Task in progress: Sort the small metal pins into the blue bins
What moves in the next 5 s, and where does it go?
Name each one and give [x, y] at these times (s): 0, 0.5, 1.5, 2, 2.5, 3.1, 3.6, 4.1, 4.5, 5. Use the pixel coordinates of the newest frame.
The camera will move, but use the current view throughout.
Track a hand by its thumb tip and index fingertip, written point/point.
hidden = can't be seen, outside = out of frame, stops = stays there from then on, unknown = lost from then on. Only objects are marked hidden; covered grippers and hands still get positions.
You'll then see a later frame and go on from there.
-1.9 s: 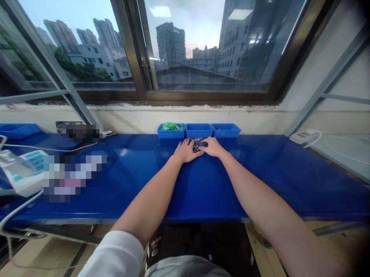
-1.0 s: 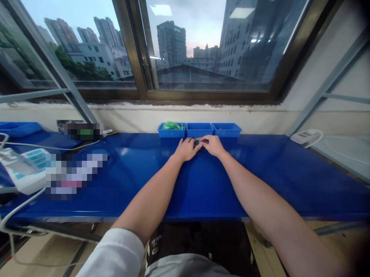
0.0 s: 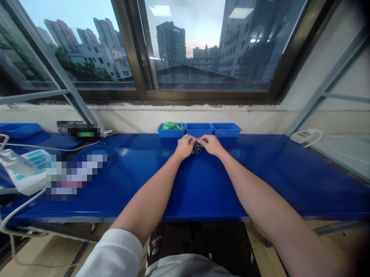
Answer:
small metal pin: hidden hidden hidden hidden hidden hidden [199, 140] [197, 138] [197, 138] [204, 133]
left hand: [194, 138]/[196, 141] [194, 137]/[195, 140] [196, 141]/[192, 140] [199, 145]/[193, 140] [203, 150]/[196, 142] [201, 149]/[196, 141] [202, 147]/[195, 140] [196, 138]/[196, 144] [195, 140]/[197, 141] [195, 141]/[194, 134]
right hand: [198, 141]/[199, 144] [200, 138]/[201, 140] [217, 136]/[220, 127] [213, 138]/[219, 126] unknown

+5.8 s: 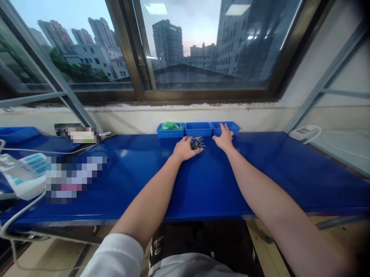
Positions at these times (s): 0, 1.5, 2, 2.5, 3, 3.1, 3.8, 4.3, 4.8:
small metal pin: hidden [199, 139] [196, 138] [196, 138] [207, 131] [209, 129] hidden hidden hidden
left hand: [202, 149]/[193, 137] [202, 149]/[193, 140] [195, 138]/[195, 143] [194, 140]/[195, 142] [193, 140]/[190, 133] [193, 141]/[190, 135] [203, 147]/[196, 139] stops
right hand: [213, 137]/[218, 125] [200, 140]/[200, 141] [198, 139]/[198, 140] [197, 140]/[198, 139] [206, 136]/[205, 129] [207, 137]/[207, 128] [206, 142]/[207, 126] [201, 146]/[201, 144] [201, 145]/[201, 147]

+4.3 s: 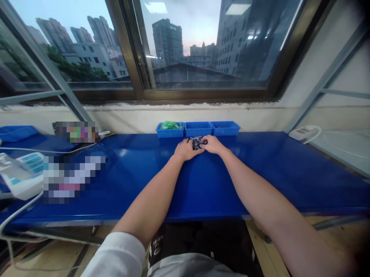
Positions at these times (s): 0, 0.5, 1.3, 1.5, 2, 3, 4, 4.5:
left hand: [204, 150]/[194, 142] [202, 148]/[194, 142] [197, 139]/[200, 141] [197, 138]/[199, 142] [193, 137]/[195, 137] [201, 147]/[193, 138] [203, 151]/[196, 139] [195, 140]/[196, 144]
right hand: [201, 146]/[201, 144] [200, 145]/[201, 146] [198, 141]/[199, 137] [197, 141]/[199, 137] [198, 141]/[198, 139] [205, 139]/[205, 129] [201, 144]/[201, 145] [197, 143]/[196, 141]

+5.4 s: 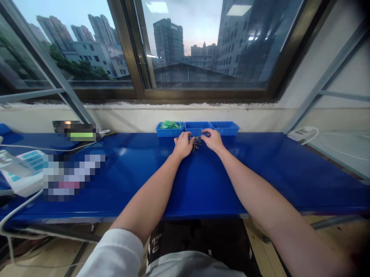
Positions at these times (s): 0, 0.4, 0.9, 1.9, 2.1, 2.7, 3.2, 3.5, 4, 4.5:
left hand: [193, 138]/[192, 134] [193, 140]/[191, 136] [194, 142]/[192, 138] [196, 143]/[193, 139] [196, 143]/[193, 139] [201, 150]/[189, 138] [195, 138]/[187, 135] [190, 134]/[189, 139] [194, 137]/[195, 140] [193, 136]/[194, 135]
right hand: [202, 136]/[201, 133] [202, 140]/[207, 125] [200, 140]/[208, 125] [200, 140]/[206, 127] [201, 138]/[207, 126] [202, 141]/[200, 141] [205, 142]/[203, 142] [203, 140]/[200, 140] [198, 141]/[199, 138] [205, 135]/[202, 134]

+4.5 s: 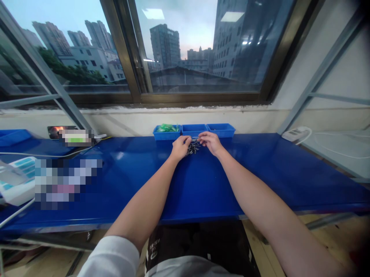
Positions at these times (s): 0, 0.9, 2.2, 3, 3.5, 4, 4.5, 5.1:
left hand: [189, 138]/[191, 138] [185, 141]/[184, 139] [198, 151]/[187, 142] stops

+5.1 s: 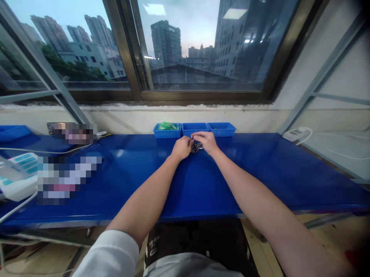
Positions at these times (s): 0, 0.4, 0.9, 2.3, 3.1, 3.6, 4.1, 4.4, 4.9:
small metal pin: [192, 138] [195, 139] [201, 134] hidden hidden hidden hidden hidden hidden
left hand: [193, 140]/[192, 144] [193, 140]/[193, 142] [192, 140]/[189, 135] [197, 148]/[192, 144] [198, 152]/[193, 144] [197, 146]/[192, 140] [191, 141]/[192, 143] [190, 140]/[192, 142] [192, 142]/[190, 137]
right hand: [194, 137]/[192, 135] [197, 139]/[196, 140] [204, 134]/[202, 134] [199, 145]/[199, 143] [198, 143]/[197, 144] [200, 134]/[199, 136] [197, 138]/[198, 140] [197, 140]/[198, 139] [203, 135]/[203, 134]

